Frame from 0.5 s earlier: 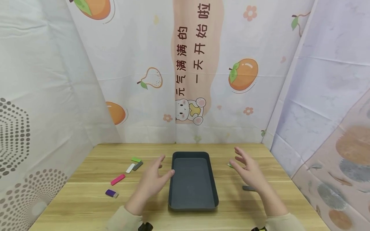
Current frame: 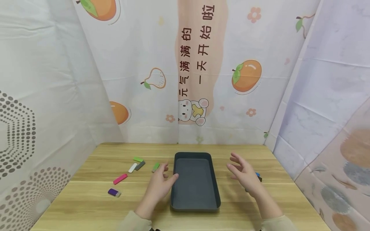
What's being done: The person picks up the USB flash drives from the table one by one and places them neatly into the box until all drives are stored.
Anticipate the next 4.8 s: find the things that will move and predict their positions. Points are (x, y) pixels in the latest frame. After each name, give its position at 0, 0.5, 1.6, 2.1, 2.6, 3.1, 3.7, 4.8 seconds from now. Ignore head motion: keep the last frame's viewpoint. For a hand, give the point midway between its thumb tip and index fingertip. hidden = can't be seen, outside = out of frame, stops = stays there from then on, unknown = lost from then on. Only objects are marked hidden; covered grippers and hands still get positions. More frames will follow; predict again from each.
left hand: (171, 170) (171, 177) (173, 182) stops
right hand: (228, 160) (225, 163) (220, 171) (222, 169) (226, 161) (235, 155) (240, 156) (239, 168)

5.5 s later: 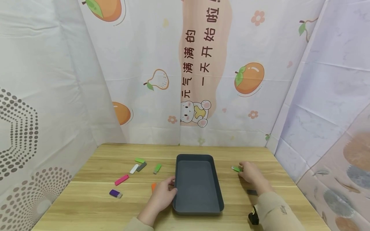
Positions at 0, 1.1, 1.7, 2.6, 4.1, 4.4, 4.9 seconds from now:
green USB flash drive: (236, 169) (236, 169) (235, 165) (223, 150) (190, 154) (187, 156) (186, 162)
right hand: (240, 170) (239, 173) (238, 170) (225, 155) (191, 157) (189, 159) (188, 165)

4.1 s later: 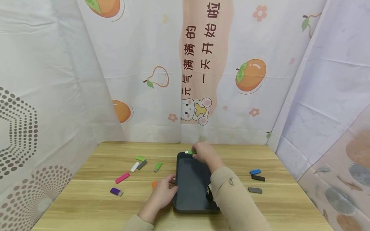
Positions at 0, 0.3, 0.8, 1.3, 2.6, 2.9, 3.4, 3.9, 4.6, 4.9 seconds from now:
green USB flash drive: (190, 152) (188, 155) (186, 160) (185, 163) stops
right hand: (191, 155) (190, 158) (189, 163) (187, 166) (187, 161) (189, 156) (197, 150) (212, 148) (227, 152) (230, 154)

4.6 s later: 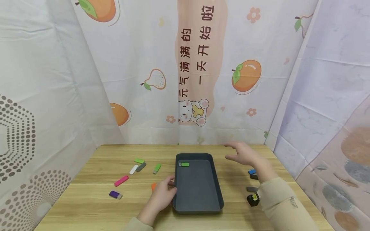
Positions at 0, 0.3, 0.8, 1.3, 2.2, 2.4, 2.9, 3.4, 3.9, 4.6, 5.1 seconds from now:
right hand: (225, 152) (228, 154) (234, 159) (242, 164) (252, 169) (255, 169) (256, 171) stops

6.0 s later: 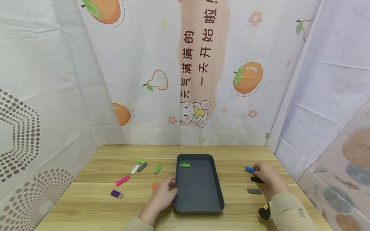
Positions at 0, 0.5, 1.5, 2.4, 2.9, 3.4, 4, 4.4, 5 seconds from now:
blue USB flash drive: (250, 169) (247, 166) (233, 161) (220, 158) (212, 155) (204, 153) (197, 154) (192, 156) (186, 162)
right hand: (255, 174) (250, 170) (236, 165) (222, 162) (214, 159) (206, 156) (198, 157) (194, 159) (188, 165)

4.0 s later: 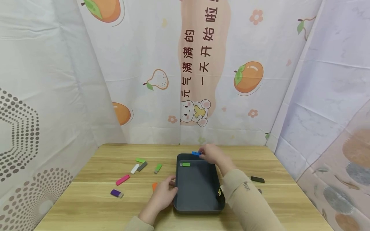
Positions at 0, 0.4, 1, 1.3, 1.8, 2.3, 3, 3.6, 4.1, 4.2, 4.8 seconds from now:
blue USB flash drive: (197, 153) (192, 156) (186, 161) (184, 164) (184, 167) stops
right hand: (198, 157) (194, 159) (188, 165) (187, 167) (185, 170) (185, 170) (186, 170) (186, 170) (187, 166) (187, 165) (195, 158)

